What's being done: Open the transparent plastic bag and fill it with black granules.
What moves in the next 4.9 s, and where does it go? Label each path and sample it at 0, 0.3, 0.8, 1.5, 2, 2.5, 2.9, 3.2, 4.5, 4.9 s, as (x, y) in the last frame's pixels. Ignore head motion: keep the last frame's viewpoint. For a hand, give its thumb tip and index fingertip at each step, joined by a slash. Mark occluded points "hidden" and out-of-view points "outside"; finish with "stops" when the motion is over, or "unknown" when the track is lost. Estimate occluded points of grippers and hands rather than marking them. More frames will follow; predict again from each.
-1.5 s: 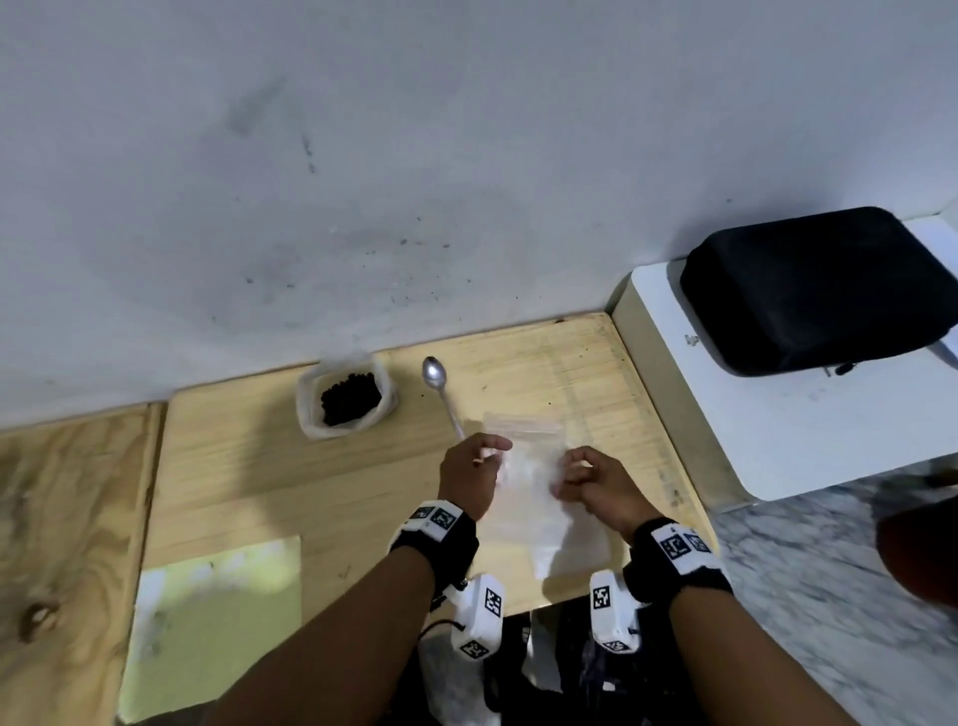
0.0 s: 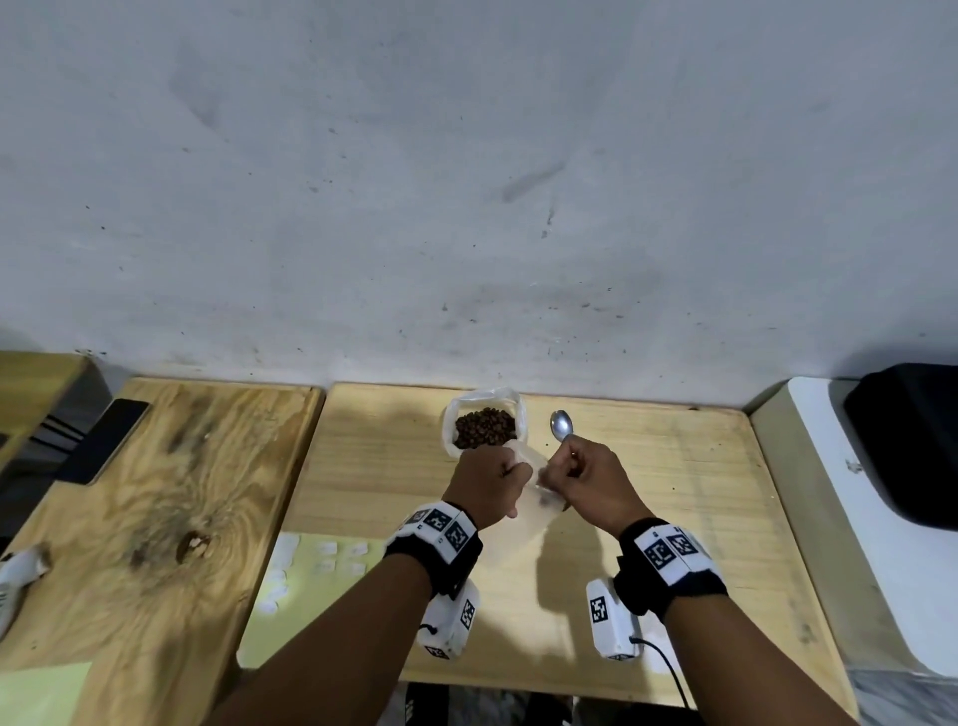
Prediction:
transparent zip plastic bag: (524, 501) (526, 476) (528, 487) (521, 483) (481, 482) (462, 477) (455, 482) (454, 489) (454, 471) (453, 473)
metal spoon: (563, 431) (563, 431) (563, 431) (563, 431) (563, 431) (565, 447) (566, 439) (583, 426) (527, 433) (518, 435)
left hand: (521, 471)/(499, 493) (560, 524)/(520, 427) (540, 536)/(529, 434) (540, 519)/(525, 442) (507, 485)/(476, 444) (487, 465)/(457, 430) (480, 469)/(452, 434) (481, 476)/(450, 441) (481, 447)/(462, 431) (480, 457)/(462, 431)
right hand: (545, 476)/(557, 476) (558, 468)/(553, 466) (545, 488)/(537, 485) (546, 482)/(527, 480) (584, 476)/(582, 474) (569, 482)/(572, 486) (592, 451)/(590, 456) (599, 424)/(605, 431) (533, 432)/(543, 441) (512, 432)/(521, 437)

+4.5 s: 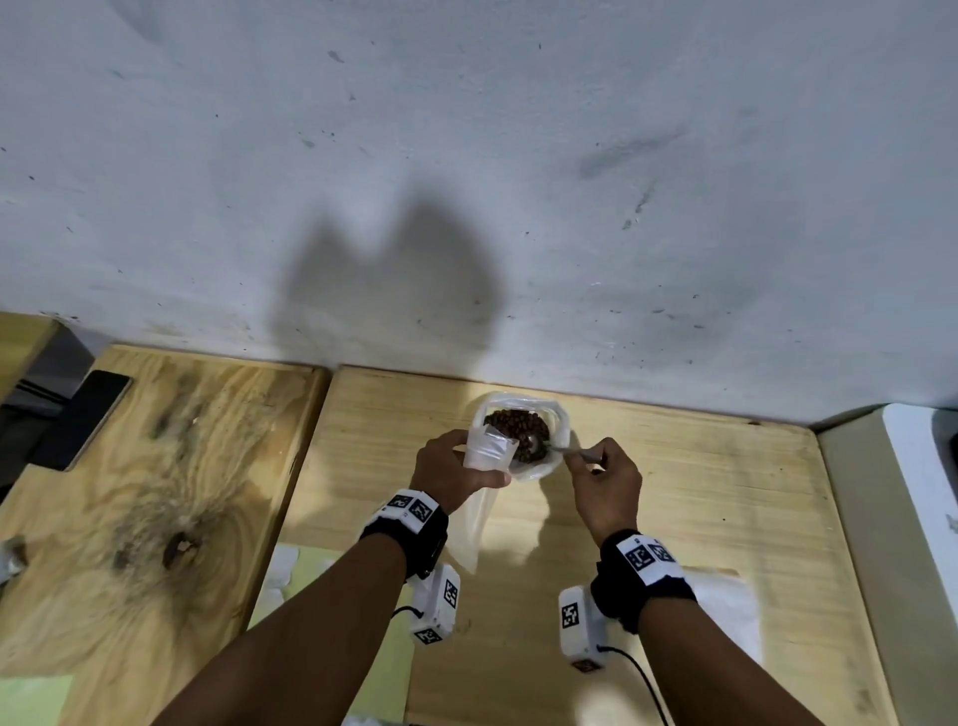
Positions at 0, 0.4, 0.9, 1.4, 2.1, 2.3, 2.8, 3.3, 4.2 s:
transparent zip plastic bag: (477, 497) (475, 497) (475, 495) (481, 489) (479, 482) (478, 481) (476, 477) (477, 481) (480, 486)
metal spoon: (563, 451) (550, 448) (570, 439) (557, 454) (559, 431) (552, 442) (542, 441) (578, 436) (573, 436)
left hand: (512, 476)/(487, 444) (509, 484)/(487, 445) (509, 492)/(482, 438) (513, 502)/(481, 441) (510, 489)/(479, 437) (511, 489)/(480, 436) (504, 494)/(476, 434) (505, 498)/(472, 436) (512, 498)/(479, 438)
right hand: (572, 453)/(584, 468) (545, 449)/(557, 458) (596, 452)/(604, 460) (571, 451)/(604, 467) (567, 438)/(581, 453) (559, 446)/(574, 463) (553, 452)/(576, 467) (599, 447)/(623, 461) (588, 441)/(607, 459)

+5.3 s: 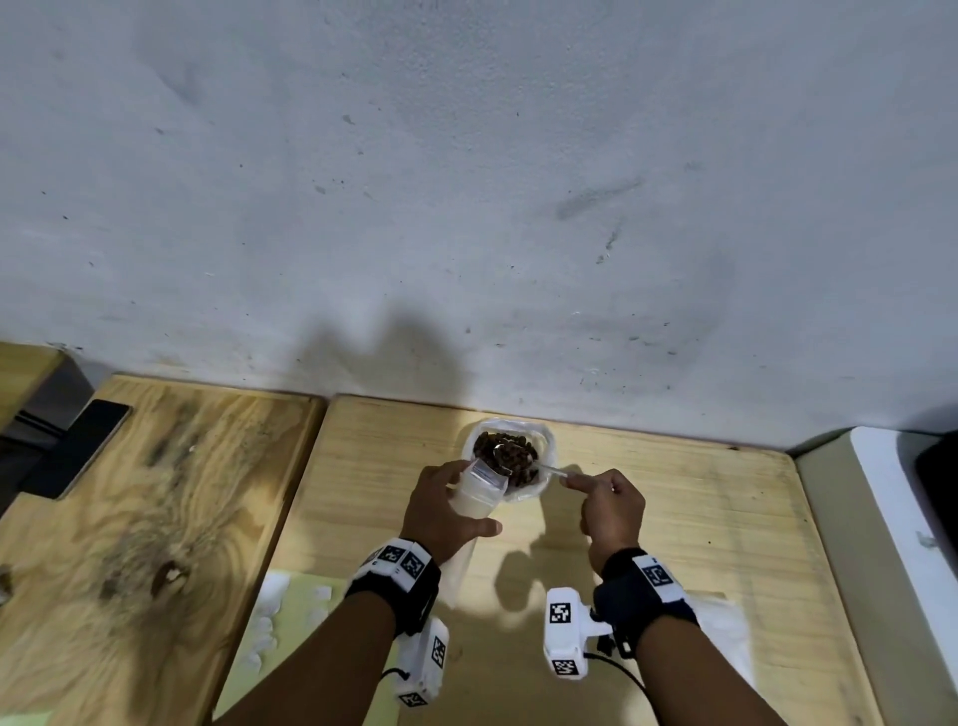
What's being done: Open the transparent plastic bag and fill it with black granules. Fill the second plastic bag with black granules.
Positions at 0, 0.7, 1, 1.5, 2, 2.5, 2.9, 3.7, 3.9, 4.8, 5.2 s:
transparent zip plastic bag: (470, 512) (486, 519) (487, 518) (471, 534) (501, 516) (535, 504) (535, 517) (521, 514) (531, 510) (525, 671) (538, 677)
metal spoon: (551, 470) (557, 502) (549, 486) (541, 480) stops
left hand: (500, 528)/(468, 463) (513, 537)/(481, 486) (514, 534)/(483, 486) (502, 516)/(464, 477) (512, 498)/(518, 468) (517, 461)/(526, 472) (526, 471)/(529, 470) (500, 457)/(491, 447) (496, 518)/(497, 463) (501, 659)/(495, 646) (549, 638)/(541, 619)
right hand: (572, 489)/(593, 497) (577, 512)/(611, 534) (566, 490)/(579, 489) (554, 482)/(562, 494) (544, 493)/(538, 453) (559, 466)/(584, 426) (554, 471)/(569, 483) (551, 514)/(550, 505) (571, 502)/(569, 485) (565, 677)/(547, 647) (636, 665)/(636, 656)

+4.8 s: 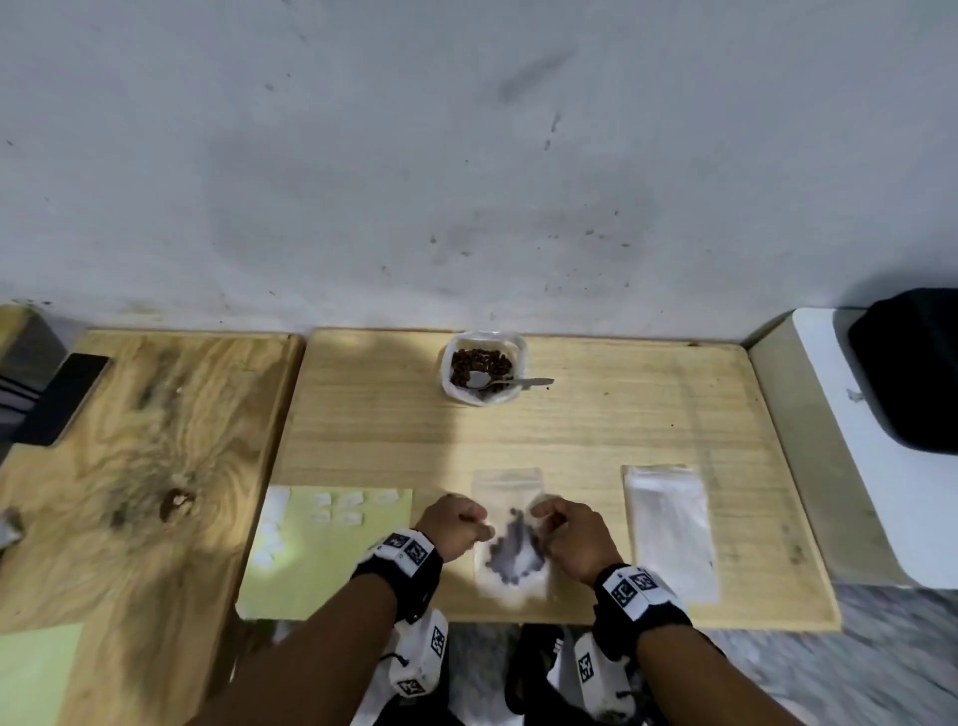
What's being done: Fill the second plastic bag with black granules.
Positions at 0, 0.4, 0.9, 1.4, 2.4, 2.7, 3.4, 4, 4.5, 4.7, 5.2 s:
transparent zip plastic bag: (671, 531) (671, 531) (680, 531) (705, 513) (544, 464) (529, 454) (533, 445) (528, 429) (503, 417) (459, 414) (453, 405)
left hand: (490, 532)/(484, 524) (530, 507)/(523, 496) (655, 502)/(647, 501) (658, 502)/(660, 495) (549, 433)/(529, 451) (517, 432)/(520, 441) (539, 420)/(513, 433) (545, 475)/(528, 370) (516, 451)/(500, 386) (484, 431)/(455, 386) (480, 413)/(453, 376)
right hand: (547, 542)/(529, 520) (607, 522)/(606, 512) (676, 530)/(703, 522) (723, 518)/(728, 520) (545, 466)/(554, 457) (534, 445)/(544, 444) (559, 415)/(568, 406) (540, 426)/(524, 416) (517, 422)/(516, 413) (549, 382)/(560, 372) (524, 370)/(534, 379)

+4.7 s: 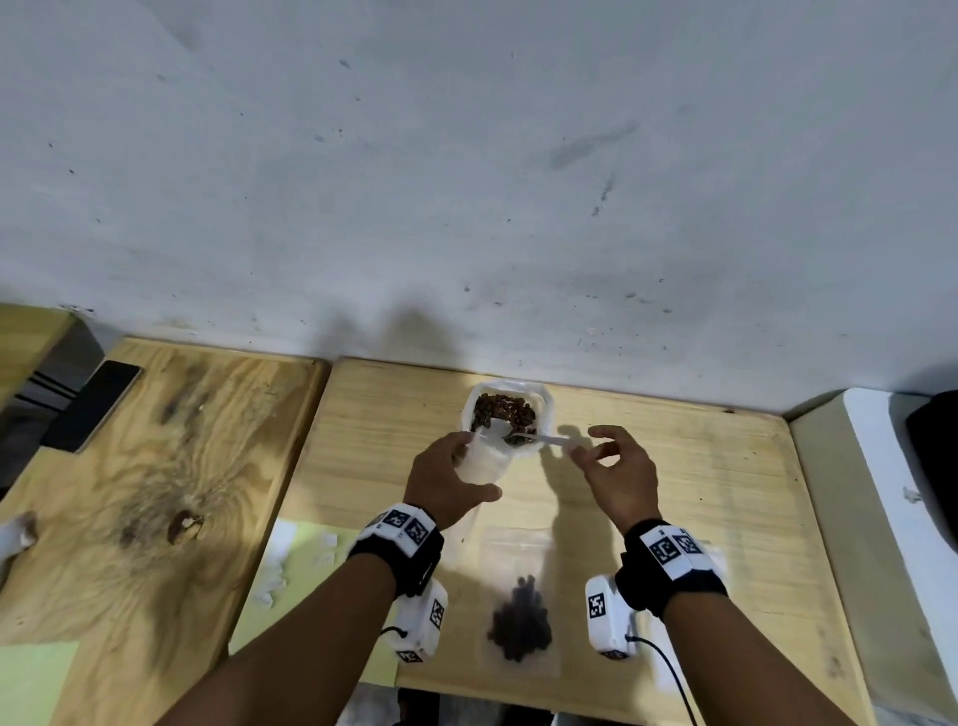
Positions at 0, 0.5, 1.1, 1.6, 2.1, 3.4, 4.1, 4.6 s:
transparent zip plastic bag: (476, 476) (471, 468) (471, 461) (475, 460) (474, 459) (478, 457) stops
metal spoon: (539, 437) (539, 426) (539, 420) (524, 439) (560, 424) (543, 442) (558, 425) (546, 426)
left hand: (500, 492)/(474, 438) (498, 469)/(473, 424) (495, 469)/(470, 423) (499, 470)/(476, 423) stops
right hand: (573, 445)/(586, 435) (548, 427)/(557, 438) (542, 423)/(549, 433) (530, 450)/(536, 455) (585, 437)/(599, 449) (548, 447)/(558, 459) (585, 439)/(600, 444) (566, 428)/(583, 438)

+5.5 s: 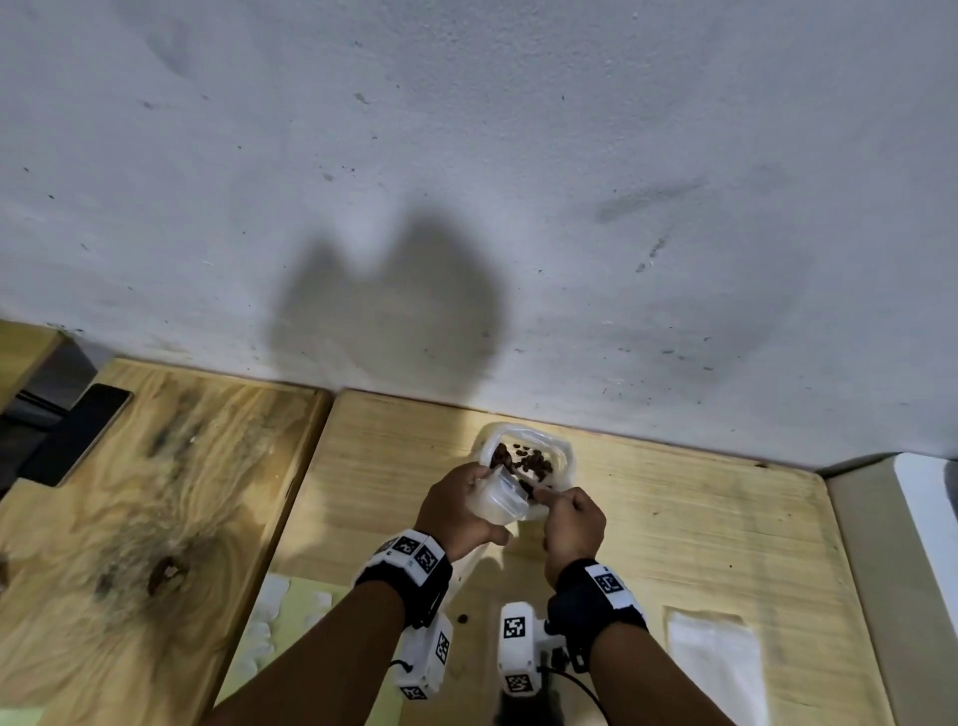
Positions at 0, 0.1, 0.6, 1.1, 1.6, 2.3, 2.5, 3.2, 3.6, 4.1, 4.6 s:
transparent zip plastic bag: (488, 512) (489, 511) (492, 507) (493, 506) (476, 508) (545, 536) (560, 560) (560, 542) (548, 522) (549, 636) (538, 699)
metal spoon: (533, 489) (537, 490) (577, 482) (569, 485) (572, 484) hidden hidden hidden hidden (557, 511) (557, 511)
left hand: (511, 537)/(488, 470) (510, 536)/(486, 469) (514, 535)/(489, 465) (514, 537)/(488, 468) (512, 522)/(470, 463) (584, 578)/(537, 467) (556, 501)/(536, 497) (541, 464)/(553, 483) (511, 445)/(519, 465) (528, 642)/(526, 614) (497, 691)/(502, 688)
right hand: (544, 504)/(547, 510) (553, 508)/(550, 508) (600, 506)/(626, 518) (578, 492)/(596, 505) (595, 491)/(600, 507) (581, 525)/(594, 542) (598, 510)/(623, 491) (598, 480)/(626, 500) (579, 514)/(609, 509) (593, 636)/(570, 601) outside/(555, 682)

